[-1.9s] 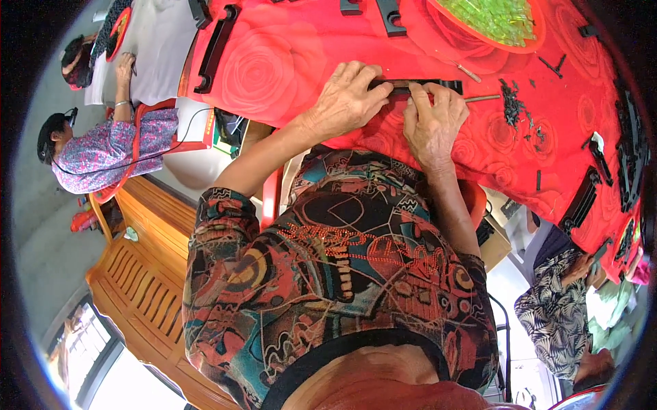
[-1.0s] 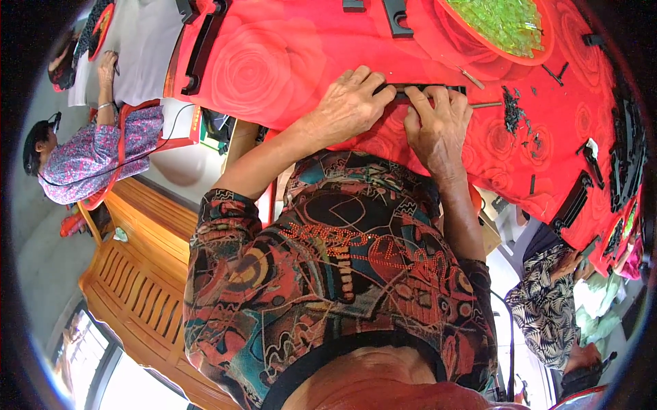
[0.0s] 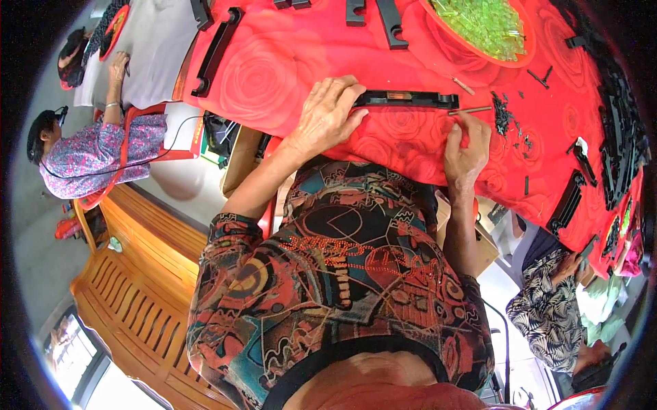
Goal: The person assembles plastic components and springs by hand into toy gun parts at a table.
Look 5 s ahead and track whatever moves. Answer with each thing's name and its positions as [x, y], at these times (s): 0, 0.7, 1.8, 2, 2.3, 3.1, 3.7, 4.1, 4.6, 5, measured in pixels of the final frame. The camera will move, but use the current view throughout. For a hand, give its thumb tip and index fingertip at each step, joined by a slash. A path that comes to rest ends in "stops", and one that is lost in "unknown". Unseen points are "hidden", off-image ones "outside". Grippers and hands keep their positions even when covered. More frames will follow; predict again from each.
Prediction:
long black plastic housing: [401, 98] [403, 97] [413, 94] [415, 90] [414, 91] [422, 90] [419, 90] [417, 89] [415, 82] [415, 82]
small black plastic strip: [527, 186] [527, 186] [527, 186] [527, 186] [527, 186] [527, 186] [527, 186] [517, 174] [499, 156] [480, 139]
left hand: [362, 111]/[362, 88] [372, 107]/[384, 94] [385, 103]/[397, 92] [389, 100]/[401, 88] [392, 100]/[400, 87] [391, 98]/[398, 89] [388, 97]/[393, 89] [393, 96]/[397, 87] [403, 109]/[410, 97] [455, 140]/[458, 131]
right hand: [457, 127]/[462, 113] [481, 130]/[483, 118] [459, 120]/[461, 108] [464, 121]/[467, 109] [502, 135]/[505, 127] [407, 108]/[412, 94] [402, 108]/[403, 92] [513, 156]/[523, 147] [526, 169]/[531, 168] [492, 140]/[493, 138]

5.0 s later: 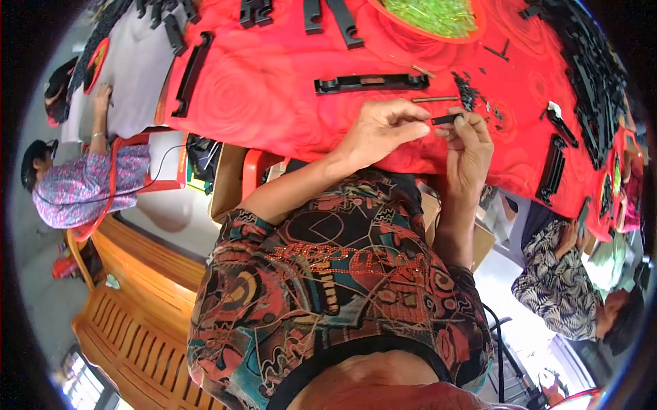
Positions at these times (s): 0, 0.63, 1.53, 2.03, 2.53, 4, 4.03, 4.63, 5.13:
small black plastic strip: [447, 119] [416, 108] [406, 116] [407, 125] [402, 106] [389, 107] [391, 104] [461, 102] [528, 141]
left hand: [421, 124]/[423, 116] [398, 112]/[397, 111] [390, 118]/[388, 113] [400, 140]/[394, 134] [391, 130]/[389, 126] [354, 112]/[352, 114] [353, 111]/[350, 114] [357, 121]/[353, 119] [326, 104]/[322, 102]
right hand: [459, 118]/[459, 116] [429, 110]/[429, 103] [420, 113]/[426, 114] [416, 109]/[416, 110] [403, 115]/[405, 112] [397, 111]/[400, 114] [398, 106]/[401, 109] [469, 106]/[468, 110] [532, 149]/[529, 152]

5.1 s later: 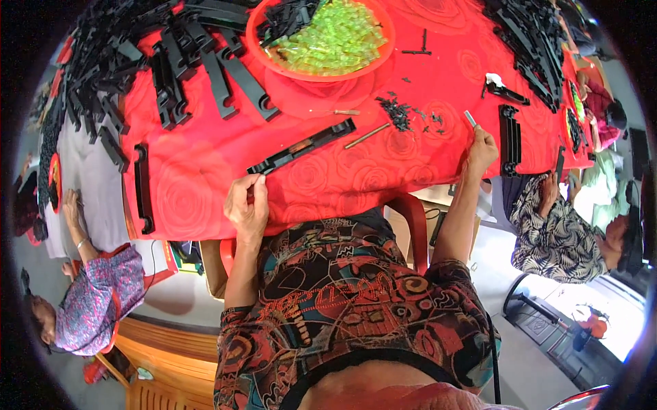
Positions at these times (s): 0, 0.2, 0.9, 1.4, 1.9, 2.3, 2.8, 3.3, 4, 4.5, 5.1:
long black plastic housing: [302, 148] [302, 148] [302, 148] [302, 148] [302, 148] [302, 148] [302, 148] [302, 148] [302, 148] [284, 154] [291, 152]
small black plastic strip: hidden hidden hidden hidden hidden [276, 101] [319, 181] [316, 182] [311, 177] [309, 140] [307, 140]
left hand: [261, 177]/[256, 177] [259, 175]/[253, 176] [250, 171]/[245, 173] [253, 47]/[247, 42] [252, 44]/[247, 37] [264, 109]/[261, 113] [307, 191]/[302, 189] [306, 188]/[304, 190] [301, 184]/[299, 183] [271, 175]/[266, 166] [279, 174]/[276, 158]
right hand: [477, 125]/[474, 130] [480, 132]/[476, 137] [435, 116]/[435, 114] [403, 114]/[403, 113] [398, 114]/[399, 112] [400, 120]/[399, 117] [324, 182]/[325, 179] [327, 182]/[328, 177] [320, 173]/[325, 173] [320, 133]/[325, 135] [318, 135]/[324, 133]

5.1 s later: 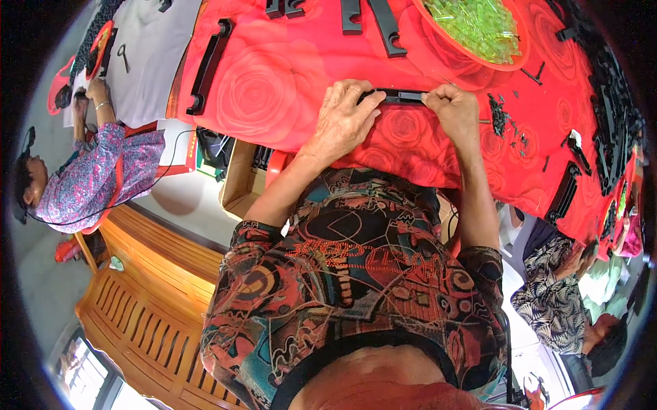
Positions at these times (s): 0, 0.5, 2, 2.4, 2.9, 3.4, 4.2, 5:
long black plastic housing: [400, 97] [402, 97] [410, 98] [412, 99] [411, 100] stops
left hand: [373, 112]/[382, 95] [377, 111]/[383, 97] [384, 109]/[399, 99] [388, 110]/[403, 100] [388, 113]/[401, 102] [392, 112]/[403, 102] [389, 114]/[402, 102] [388, 117]/[404, 103]

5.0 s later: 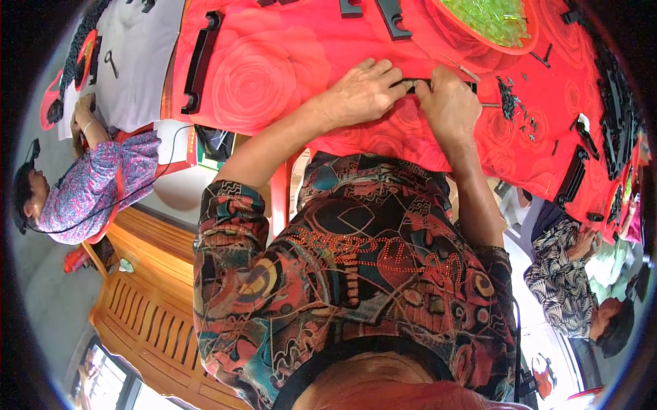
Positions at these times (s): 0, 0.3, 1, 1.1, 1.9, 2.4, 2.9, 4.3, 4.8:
long black plastic housing: [417, 86] [416, 85] [408, 84] [408, 83] [401, 82] [396, 81] [399, 79] [409, 81] [416, 84]
small black plastic strip: [414, 85] [414, 84] [404, 81] [403, 80] [395, 78] [391, 78] [393, 76] [408, 79] hidden
left hand: [391, 98]/[408, 84] [392, 97]/[406, 85] [387, 95]/[386, 88] [387, 94]/[386, 84] [380, 79]/[378, 71] [379, 80]/[376, 75] [377, 78]/[376, 71] [381, 93]/[405, 80] [387, 93]/[410, 79]
right hand: [419, 83]/[436, 85] [421, 82]/[437, 82] [417, 80]/[433, 82] [417, 80]/[432, 81] [407, 78]/[423, 76] [403, 77]/[419, 77] [407, 74]/[424, 77] [421, 76]/[428, 85] [439, 88]/[436, 84]

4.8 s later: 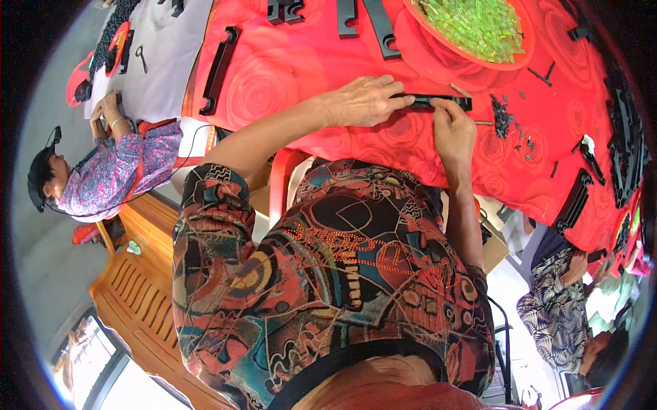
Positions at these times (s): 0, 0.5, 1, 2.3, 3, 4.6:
long black plastic housing: [417, 101] [416, 100] [420, 100] [413, 98] [412, 92] [417, 88]
thin metal rod: [478, 123] [478, 123] [478, 123] [478, 123] [478, 123] [455, 124]
left hand: [388, 110]/[410, 97] [386, 107]/[413, 97] [389, 108]/[420, 96] [380, 107]/[416, 94] [381, 103]/[408, 90] [403, 85]/[431, 84]
right hand: [438, 106]/[436, 103] [456, 105]/[455, 94] [437, 110]/[436, 97] [444, 109]/[442, 98] [456, 118]/[456, 104] [455, 117]/[459, 106]

